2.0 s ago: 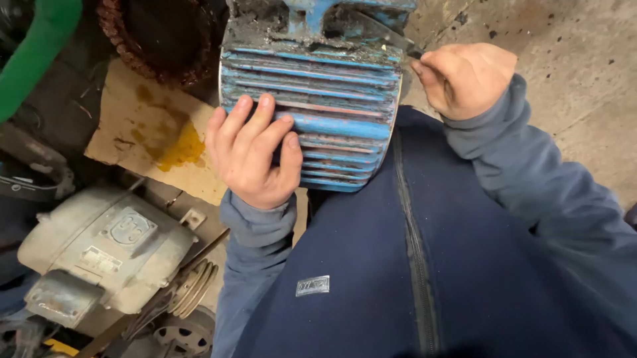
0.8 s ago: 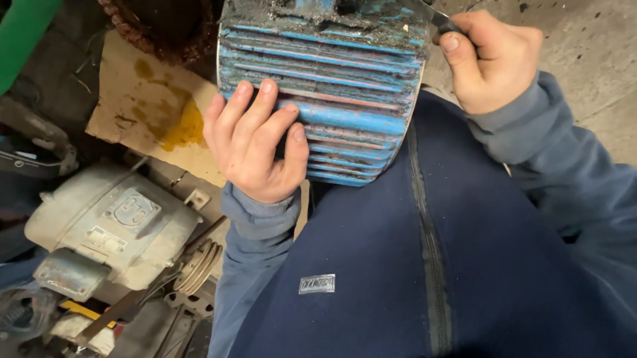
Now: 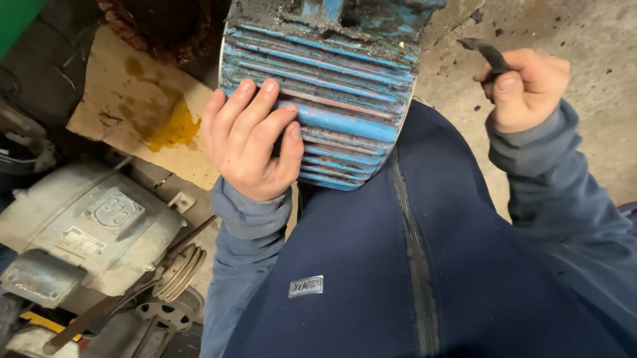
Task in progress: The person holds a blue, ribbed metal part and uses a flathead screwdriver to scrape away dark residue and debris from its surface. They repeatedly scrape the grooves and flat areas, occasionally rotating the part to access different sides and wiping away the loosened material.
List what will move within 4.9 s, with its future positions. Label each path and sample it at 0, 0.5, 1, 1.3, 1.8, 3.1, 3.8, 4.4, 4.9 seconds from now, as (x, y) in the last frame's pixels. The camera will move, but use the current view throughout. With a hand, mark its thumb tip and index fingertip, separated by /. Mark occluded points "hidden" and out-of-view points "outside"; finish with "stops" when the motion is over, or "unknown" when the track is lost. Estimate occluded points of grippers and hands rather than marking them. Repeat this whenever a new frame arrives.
blue ribbed motor housing: (318, 87) (294, 79) (290, 92) (284, 103) (315, 94) (308, 84) (307, 81) (305, 78) (298, 84)
black-handled scraping knife: (492, 56) (473, 12) (444, 59) (483, 73) (470, 64) (421, 30) (435, 46) (431, 25) (456, 35)
left hand: (293, 119)/(288, 104) (273, 122)/(266, 111) (271, 135)/(263, 121) (260, 139)/(255, 129) (282, 119)/(275, 109) (287, 127)/(280, 112) (286, 129)/(280, 112) (283, 129)/(282, 112) (280, 131)/(280, 118)
right hand: (496, 71)/(484, 74) (480, 23)/(480, 27) (452, 67)/(456, 64) (484, 86)/(482, 89) (477, 80)/(484, 77) (426, 46)/(447, 47) (452, 57)/(449, 78) (437, 29)/(444, 34) (458, 38)/(462, 41)

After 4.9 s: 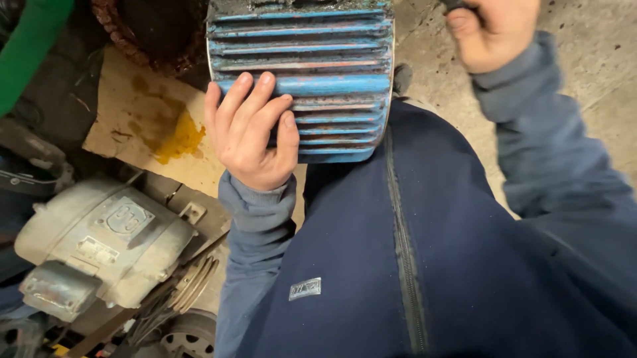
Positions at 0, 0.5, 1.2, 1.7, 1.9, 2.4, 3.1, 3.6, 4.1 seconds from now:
blue ribbed motor housing: (301, 62) (297, 54) (303, 61) (293, 50) (297, 55) (305, 70) (300, 68) (301, 92) (292, 94)
black-handled scraping knife: (453, 4) outside (422, 9) outside outside (451, 10) outside outside (460, 25)
left hand: (287, 111)/(286, 97) (280, 108)/(275, 94) (278, 105)/(252, 74) (286, 114)/(269, 84) (286, 114)/(273, 86) (284, 116)/(277, 95) (279, 114)/(272, 93) (277, 125)/(270, 108) (274, 121)/(268, 108)
right hand: (455, 5)/(459, 11) (450, 11)/(435, 21) (446, 21)/(441, 23) (429, 2)/(427, 14) (429, 5)/(426, 9) (456, 20)/(465, 12) (425, 2)/(427, 15) (401, 13)/(406, 4) (470, 31)/(477, 20)

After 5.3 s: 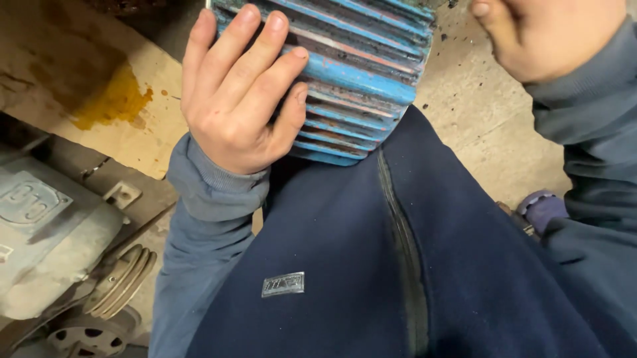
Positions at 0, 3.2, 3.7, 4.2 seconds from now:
blue ribbed motor housing: (323, 65) (284, 61) stops
black-handled scraping knife: hidden outside (483, 47) (580, 31)
right hand: (484, 20)/(494, 16) outside (481, 63)/(471, 71) (571, 60)/(557, 53)

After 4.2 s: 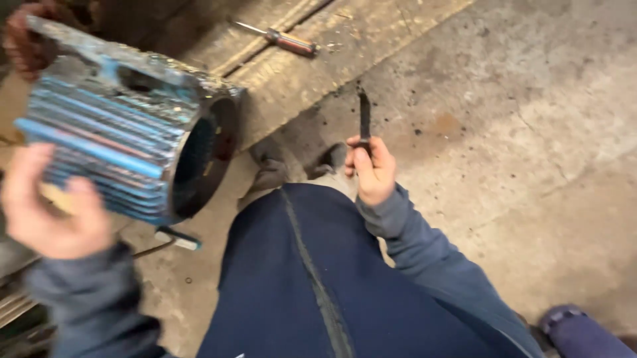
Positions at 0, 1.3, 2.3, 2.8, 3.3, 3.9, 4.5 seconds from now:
black-handled scraping knife: (365, 127) (282, 104) (282, 123) (278, 122) (271, 155) (261, 174) (260, 186)
orange-handled flathead screwdriver: (281, 39) hidden (309, 119) (310, 112) (334, 104) (361, 95) (355, 104)
left hand: (96, 185)/(61, 163) (279, 131)/(293, 134) (275, 142)/(284, 151) (270, 145)/(279, 154) (262, 183)/(270, 185) (257, 190)/(255, 179) (258, 196)/(255, 187)
right hand: (360, 149)/(354, 142) (299, 57)/(307, 39) (313, 123)/(326, 111) (314, 117)/(323, 105) unknown

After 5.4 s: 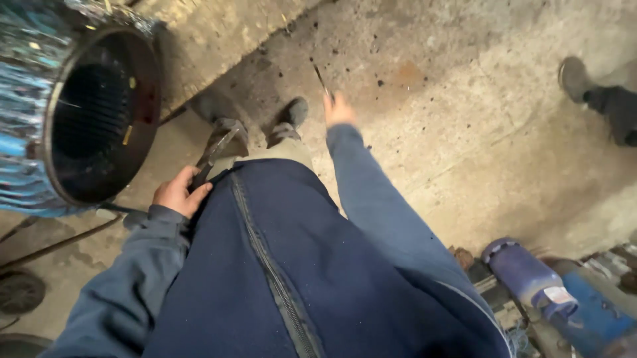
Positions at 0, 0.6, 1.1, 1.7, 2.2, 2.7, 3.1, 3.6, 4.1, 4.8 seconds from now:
blue ribbed motor housing: (70, 107) (70, 107) (70, 107) (70, 107) (34, 78) (8, 106) outside (8, 124) (27, 121) (20, 135)
black-handled scraping knife: (211, 159) (228, 152) outside (63, 75) (90, 48) (81, 43) (82, 34) (69, 29) (55, 9) outside
orange-handled flathead screwdriver: (324, 87) outside outside stops
left hand: (209, 185)/(198, 174) (236, 171)/(231, 152) outside outside outside outside outside outside outside outside
right hand: (325, 96)/(335, 92) outside (5, 307)/outside (67, 117)/(82, 102) (85, 40)/(128, 30) (76, 54)/(116, 31) (78, 51)/(124, 20) (60, 46)/(117, 15) (43, 28)/outside (23, 14)/outside

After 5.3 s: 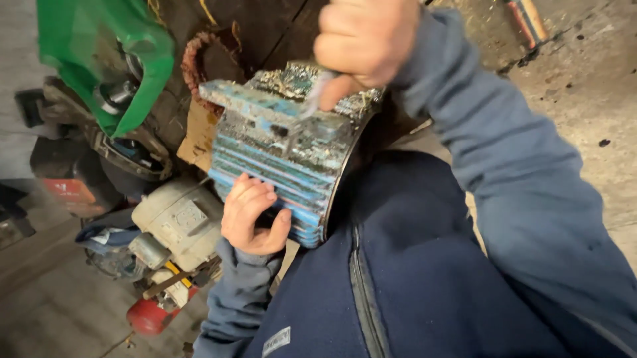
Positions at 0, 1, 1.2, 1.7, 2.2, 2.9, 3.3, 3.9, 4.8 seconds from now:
blue ribbed motor housing: (287, 151) (290, 140) (289, 140) (289, 141) (291, 142) (290, 142) (283, 138) stops
black-handled scraping knife: (315, 95) (385, 123) (380, 119) (374, 119) (373, 122) (415, 122) (374, 119) (418, 111) (368, 138)
left hand: (286, 204)/(271, 194) (283, 198)/(277, 190) (281, 196)/(275, 188) (278, 195)/(274, 189) (279, 193)/(276, 188) (278, 194)/(275, 189) (272, 192)/(269, 188) stops
right hand: (334, 109)/(363, 50) (377, 139)/(417, 96) (376, 135)/(414, 90) (373, 134)/(405, 85) (374, 138)/(407, 83) (415, 135)/(439, 70) (372, 137)/(406, 93) (431, 109)/(432, 60) (361, 150)/(412, 117)

